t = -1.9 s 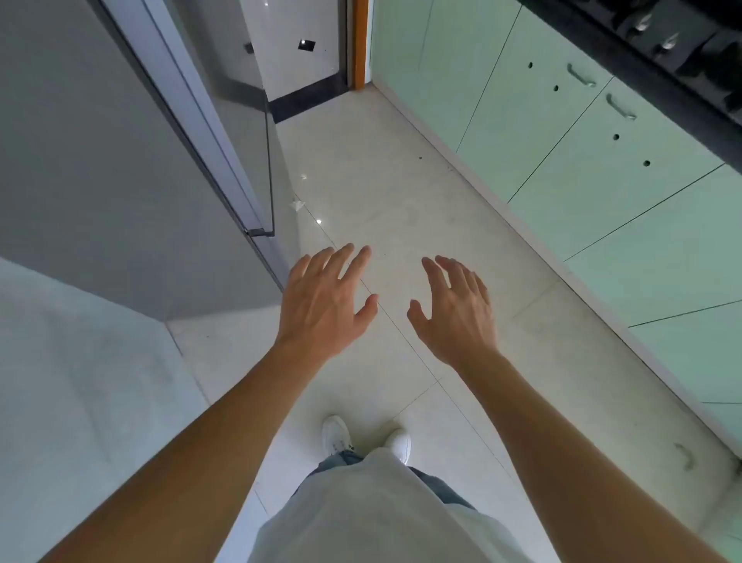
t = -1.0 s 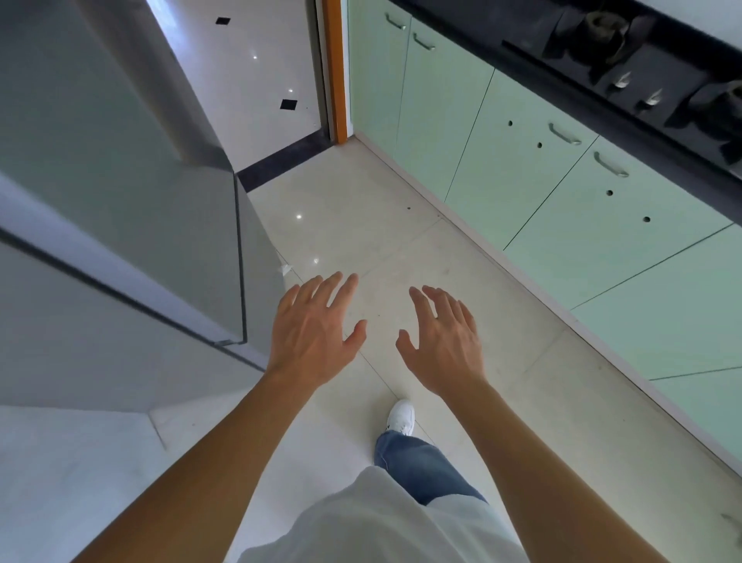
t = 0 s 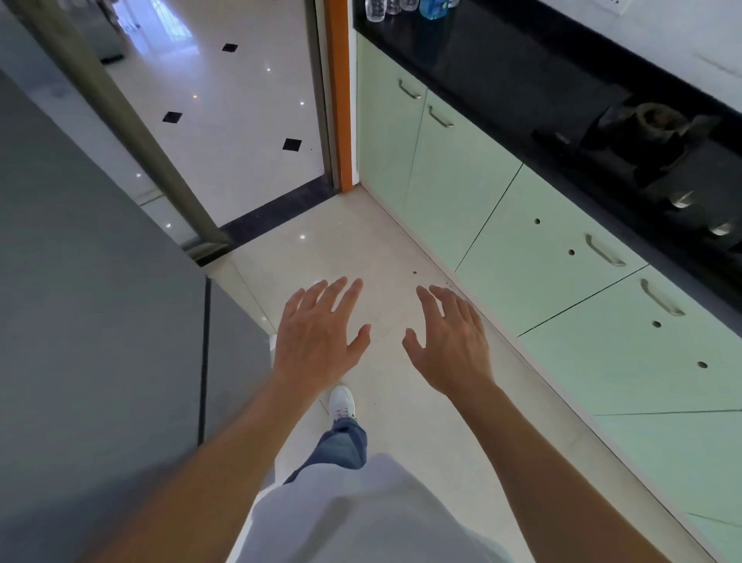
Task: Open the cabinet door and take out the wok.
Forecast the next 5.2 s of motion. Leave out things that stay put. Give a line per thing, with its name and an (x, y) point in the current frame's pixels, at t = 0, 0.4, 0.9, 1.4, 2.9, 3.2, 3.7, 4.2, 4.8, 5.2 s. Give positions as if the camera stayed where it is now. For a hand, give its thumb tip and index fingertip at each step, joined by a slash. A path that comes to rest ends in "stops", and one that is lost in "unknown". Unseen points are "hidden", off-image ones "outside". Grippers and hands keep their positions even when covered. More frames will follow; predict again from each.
pale green cabinet door (left-hinged): (387, 133) (387, 133) (387, 133) (387, 133) (387, 133) (387, 133) (376, 128) (350, 113) (347, 103) (343, 99)
pale green cabinet door (right-hinged): (456, 180) (456, 180) (456, 180) (456, 180) (456, 180) (456, 180) (455, 183) (452, 201) (453, 216) (459, 228)
left hand: (370, 327)/(355, 285) (334, 217)/(324, 183) (329, 142)/(320, 118) (360, 66)/(354, 48) (398, 100)/(412, 93) (400, 107)/(415, 95) (363, 117)/(381, 103) (326, 97)/(335, 99) (333, 104)/(364, 90) (343, 127)/(359, 111)
right hand: (410, 335)/(427, 296) (375, 231)/(392, 199) (360, 161)/(372, 138) (387, 90)/(399, 71) (411, 119)/(433, 112) (415, 126)/(432, 121) (400, 143)/(413, 134) (394, 168)/(403, 164) (394, 184)/(425, 164) (391, 179)/(417, 171)

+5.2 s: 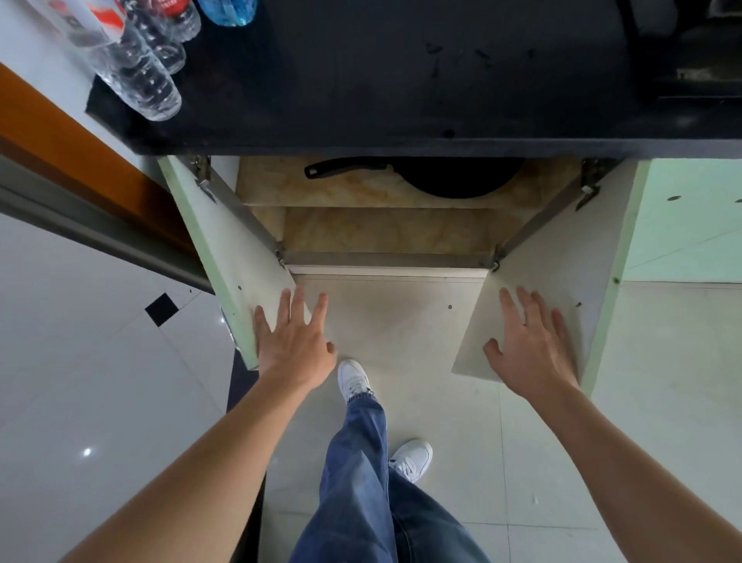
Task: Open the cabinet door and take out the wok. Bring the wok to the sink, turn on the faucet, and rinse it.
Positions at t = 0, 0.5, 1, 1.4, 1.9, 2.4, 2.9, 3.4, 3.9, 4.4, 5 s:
pale green cabinet door (left-hinged): (232, 261) (209, 267) stops
pale green cabinet door (right-hinged): (562, 279) (581, 298) stops
black wok with long handle: (457, 174) (457, 174) (457, 174) (457, 174) (440, 175) (444, 178) (431, 187) (430, 185) (428, 203) (436, 268) (667, 337)
left hand: (331, 337)/(322, 286) (269, 354)/(260, 310) (327, 240)/(324, 210) (329, 210)/(323, 170) (376, 249)/(359, 211) (394, 219)/(391, 226) (396, 247)/(396, 258) (393, 237)/(388, 253) (391, 294)/(384, 318) (362, 409)/(352, 437) outside
right hand: (492, 342)/(511, 293) (522, 358)/(542, 314) (459, 315)/(480, 276) (423, 290)/(444, 258) (423, 293)/(443, 263) (425, 259)/(441, 238) (388, 223)/(386, 231) (375, 219)/(380, 228) (373, 270)/(378, 277) (345, 363)/(353, 380) (396, 468)/(404, 528)

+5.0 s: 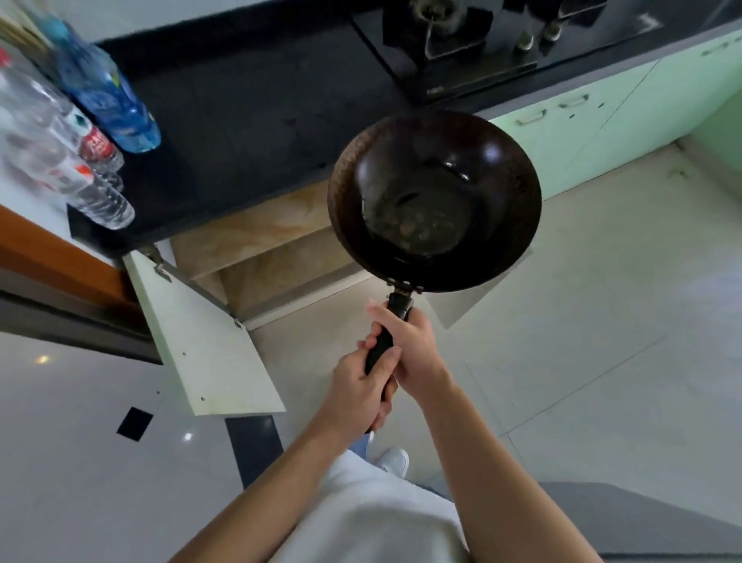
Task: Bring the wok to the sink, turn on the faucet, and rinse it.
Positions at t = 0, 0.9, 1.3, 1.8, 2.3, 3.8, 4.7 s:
black wok with long handle: (434, 200) (648, 112) outside outside outside outside outside
left hand: (395, 350)/(391, 376) (508, 217)/(487, 235) (620, 225)/(597, 239) outside outside outside outside
right hand: (365, 307)/(378, 325) (500, 184)/(508, 190) (612, 191)/(620, 199) outside outside outside outside

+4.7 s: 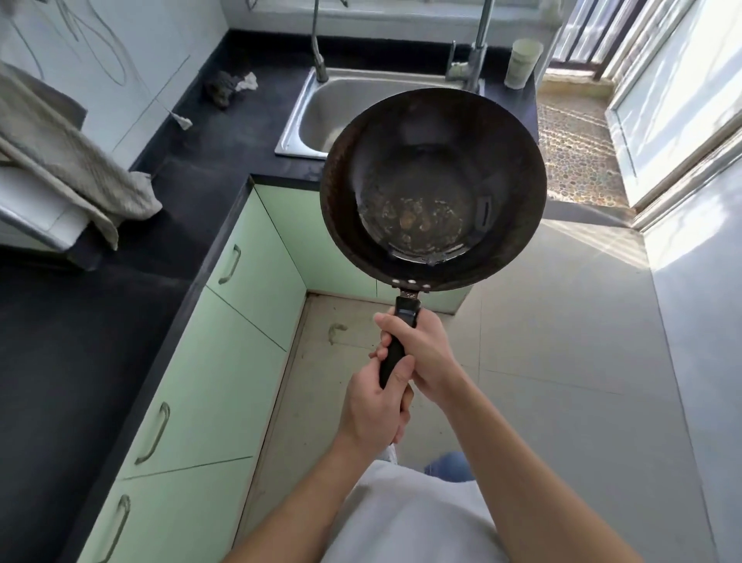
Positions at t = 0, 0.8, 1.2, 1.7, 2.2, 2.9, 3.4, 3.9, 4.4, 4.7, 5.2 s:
black wok with long handle: (432, 190) (400, 65) (394, 58) (380, 74) (373, 84) (376, 90) (377, 89) (385, 89) stops
left hand: (407, 360)/(405, 382) (394, 176)/(394, 194) (393, 149)/(394, 164) (372, 150)/(371, 163) (359, 158)/(359, 172) (357, 158)/(355, 172) (357, 158)/(356, 171) (361, 155)/(362, 168) stops
right hand: (375, 320)/(387, 326) (369, 163)/(378, 166) (368, 142)/(377, 143) (352, 146)/(361, 145) (345, 151)/(347, 154) (348, 149)/(357, 161) (416, 118)/(421, 105) (450, 64)/(449, 58) (446, 68)/(450, 53) (443, 68)/(449, 51) (441, 73)/(449, 54)

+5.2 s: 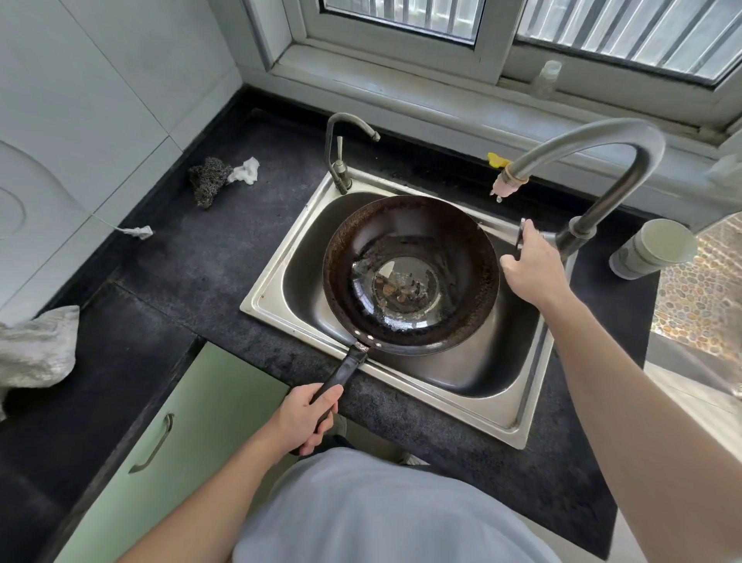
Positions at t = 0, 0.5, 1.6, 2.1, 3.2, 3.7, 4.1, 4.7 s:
black wok with long handle: (410, 275) (408, 275) (381, 283) (383, 257) (381, 235) (385, 253) (358, 247) (383, 258)
left hand: (341, 389)/(335, 413) (341, 392)/(336, 411) (327, 391)/(316, 422) (329, 384)/(318, 413) (321, 367)/(306, 399) (321, 377)/(304, 410) (308, 377)/(297, 406) (329, 383)/(316, 415)
right hand: (507, 259)/(531, 223) (510, 289)/(528, 258) (314, 362)/(319, 368) (316, 335)/(324, 350) (310, 320)/(321, 332) (313, 337)/(320, 346) (296, 337)/(300, 350) (316, 343)/(321, 363)

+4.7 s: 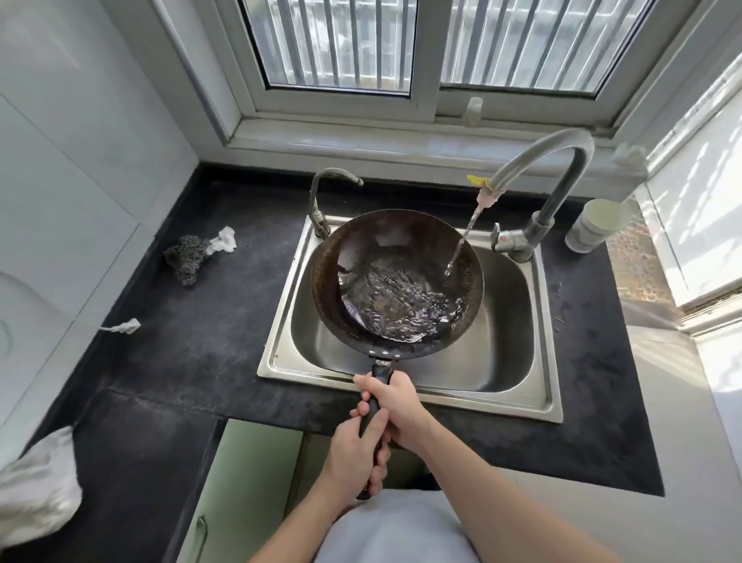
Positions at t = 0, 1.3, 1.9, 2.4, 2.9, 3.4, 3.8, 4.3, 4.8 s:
black wok with long handle: (398, 284) (396, 281) (397, 287) (409, 303) (409, 312) (393, 283) (412, 299) (399, 292) (388, 288)
left hand: (384, 415)/(383, 449) (374, 416)/(370, 444) (374, 424)/(371, 451) (376, 430)/(371, 464) (386, 442)/(384, 478) (381, 415)/(382, 447) (394, 430)/(396, 462) (382, 428)/(383, 455) (372, 425)/(371, 451)
right hand: (355, 382)/(368, 398) (344, 380)/(357, 395) (345, 386)/(357, 403) (352, 395)/(365, 407) (363, 409)/(369, 422) (353, 385)/(364, 389) (368, 398)/(377, 412) (355, 397)/(365, 409) (344, 395)/(358, 407)

